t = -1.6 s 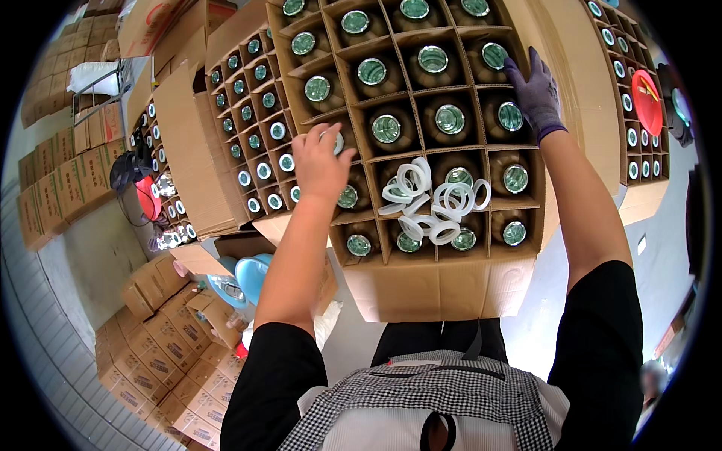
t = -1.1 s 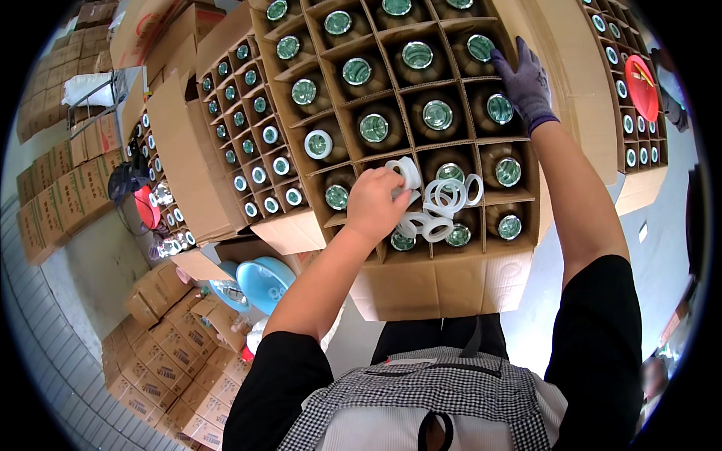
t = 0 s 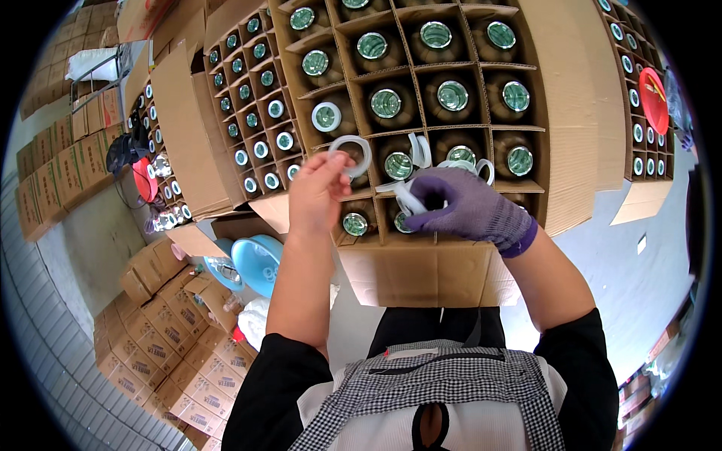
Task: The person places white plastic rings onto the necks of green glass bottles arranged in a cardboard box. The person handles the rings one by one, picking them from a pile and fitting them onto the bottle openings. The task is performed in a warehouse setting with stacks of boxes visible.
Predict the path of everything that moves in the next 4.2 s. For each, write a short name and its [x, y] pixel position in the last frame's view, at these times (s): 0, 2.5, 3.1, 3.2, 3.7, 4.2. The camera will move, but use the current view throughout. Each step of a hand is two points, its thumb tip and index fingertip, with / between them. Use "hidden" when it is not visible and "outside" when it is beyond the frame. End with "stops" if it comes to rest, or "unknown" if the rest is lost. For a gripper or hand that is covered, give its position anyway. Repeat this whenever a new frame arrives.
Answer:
white plastic ring: [350, 156] [347, 170] stops
white plastic ring: [407, 201] [380, 103] stops
white plastic ring: [412, 202] [526, 128] [473, 137] [464, 114] [452, 98] [450, 93]
left hand: [340, 157]/[343, 156] [362, 99]/[359, 95] [458, 144]/[458, 146] [450, 116]/[450, 120] [433, 87]/[432, 81] [429, 82]/[434, 77]
right hand: [411, 225]/[419, 202] [541, 133]/[528, 132] [469, 168]/[473, 145] [474, 156]/[481, 126] [507, 122]/[525, 92] [506, 122]/[522, 92]

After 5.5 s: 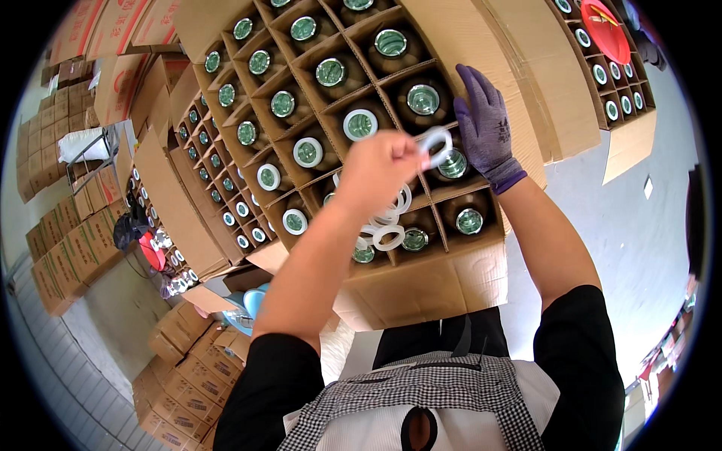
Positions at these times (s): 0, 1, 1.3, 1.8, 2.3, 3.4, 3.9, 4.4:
white plastic ring: [433, 148] [419, 100] stops
white plastic ring: hidden hidden hidden [435, 174] [448, 160] stops
white plastic ring: hidden hidden hidden hidden hidden [391, 199] [361, 223] [246, 132]
left hand: [426, 160]/[421, 156] [412, 117]/[418, 99] [412, 147]/[409, 132] [424, 193]/[421, 188] [439, 149]/[435, 141] [389, 208]/[383, 192] [355, 212]/[353, 203] [253, 143]/[247, 139]
right hand: [458, 100]/[463, 67] [447, 114]/[429, 86] [448, 111]/[431, 84] [457, 101]/[450, 71] [463, 112]/[477, 77] [454, 150]/[477, 105] [451, 126]/[469, 84] [448, 108]/[463, 68]

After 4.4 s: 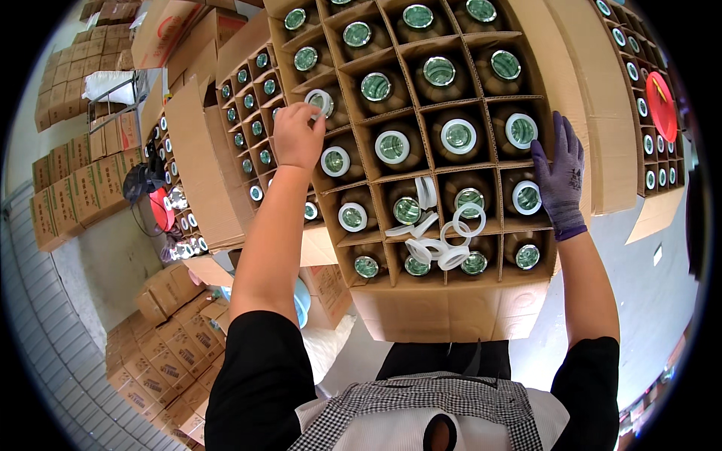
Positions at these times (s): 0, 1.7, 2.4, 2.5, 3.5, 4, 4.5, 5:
white plastic ring: [421, 193] [413, 192] [367, 84] [369, 87] stops
white plastic ring: hidden hidden [421, 192] [421, 192] [422, 191] [435, 217] [450, 222] [416, 136]
white plastic ring: hidden hidden [425, 193] [425, 193] [426, 192] [439, 220] [454, 222] [545, 155]
left hand: [319, 118]/[315, 112] [416, 193]/[398, 183] [359, 96]/[361, 93] [362, 99]/[367, 96] [423, 197]/[409, 190] [437, 223]/[431, 228] [449, 226]/[443, 234] [425, 132]/[426, 136]
right hand: [534, 144]/[558, 112] [530, 145]/[557, 113] [530, 145]/[557, 112] [530, 145]/[557, 113] [531, 144]/[557, 112] [440, 247]/[451, 231] [456, 248]/[457, 244] [561, 169]/[550, 161]

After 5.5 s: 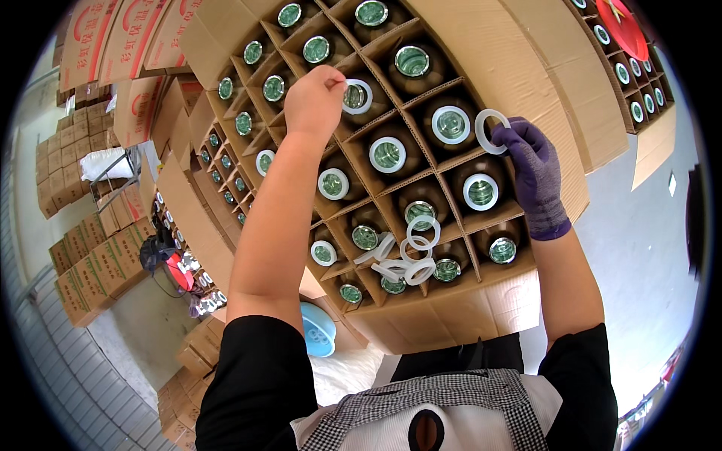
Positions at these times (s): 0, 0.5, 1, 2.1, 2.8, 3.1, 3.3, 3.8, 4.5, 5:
white plastic ring: [492, 131] [489, 132] [468, 134] [408, 65] stops
white plastic ring: hidden hidden hidden [382, 247] [382, 247] [385, 242] [371, 249] [260, 144] [233, 87] [230, 84]
white plastic ring: hidden hidden hidden hidden hidden [388, 244] [375, 251] [400, 231] [507, 138] [489, 144]
left hand: [340, 85]/[338, 83] [331, 102]/[329, 86] [359, 110]/[353, 82] [392, 66]/[395, 44] [367, 242]/[360, 235] [381, 251]/[374, 243] [360, 252]/[361, 244] [254, 146]/[257, 143] [230, 91]/[224, 94] [238, 88]/[225, 76]
right hand: [506, 138]/[497, 137] [502, 140]/[495, 139] [475, 159]/[479, 146] [477, 140]/[494, 100] [474, 136]/[490, 96] [482, 134]/[492, 93] [438, 187]/[439, 141] [390, 203]/[382, 180] [505, 107]/[501, 93] [487, 113]/[483, 93]

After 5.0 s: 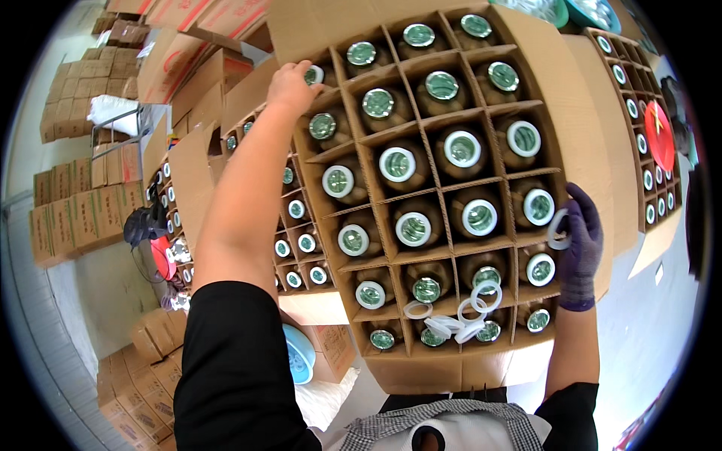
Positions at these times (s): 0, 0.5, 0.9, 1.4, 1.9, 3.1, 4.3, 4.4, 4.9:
white plastic ring: [560, 229] [474, 176] [357, 51] [356, 52] hidden hidden hidden hidden hidden
white plastic ring: [417, 310] [417, 310] [417, 310] [417, 310] [417, 310] [418, 287] [422, 288] [420, 287] [417, 287]
left hand: [315, 83]/[304, 64] [450, 158]/[450, 156] [350, 55]/[348, 52] [349, 52]/[352, 40] [390, 77]/[387, 52] [406, 286]/[399, 278] [411, 303]/[423, 281] [407, 305]/[417, 288] [405, 304]/[412, 294]
right hand: [568, 203]/[566, 184] [519, 195]/[534, 155] [542, 203]/[573, 172] [544, 205]/[572, 173] [547, 204]/[574, 172] [553, 207]/[559, 187] [556, 207]/[574, 177] stops

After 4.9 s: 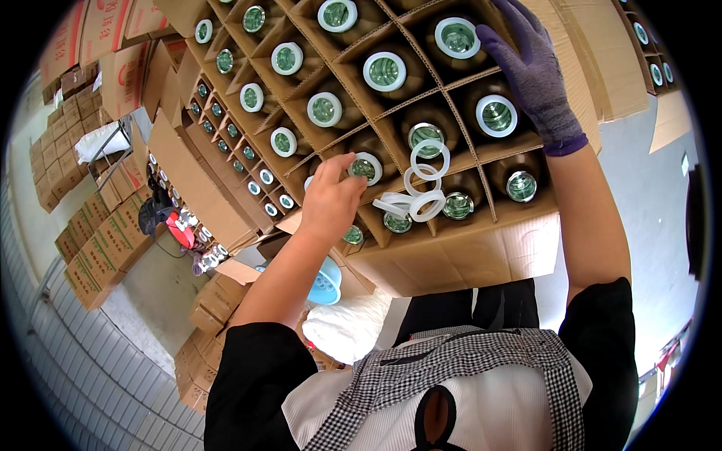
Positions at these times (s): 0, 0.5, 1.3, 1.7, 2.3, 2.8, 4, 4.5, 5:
white plastic ring: [430, 159] [430, 159] outside outside stops
white plastic ring: [422, 180] [422, 180] [422, 180] [422, 180] [422, 180] [424, 190] [261, 18] [247, 18] [247, 18]
white plastic ring: hidden hidden hidden hidden hidden hidden hidden [411, 153] [368, 138]
white plastic ring: hidden hidden hidden hidden hidden hidden hidden [418, 157] [391, 144]
left hand: [359, 191]/[361, 178] [372, 181]/[386, 155] outside outside [377, 75]/[371, 47] [420, 198]/[419, 188] [265, 24]/[252, 10] [407, 164]/[405, 156] [344, 149]/[348, 145]
right hand: [486, 34]/outside [488, 33]/[505, 1] [511, 79]/[530, 41] [512, 81]/[532, 43] [512, 78]/[533, 42] [503, 112]/[513, 68] [452, 206]/[453, 193] [417, 192]/[419, 162] [409, 136]/[401, 144]

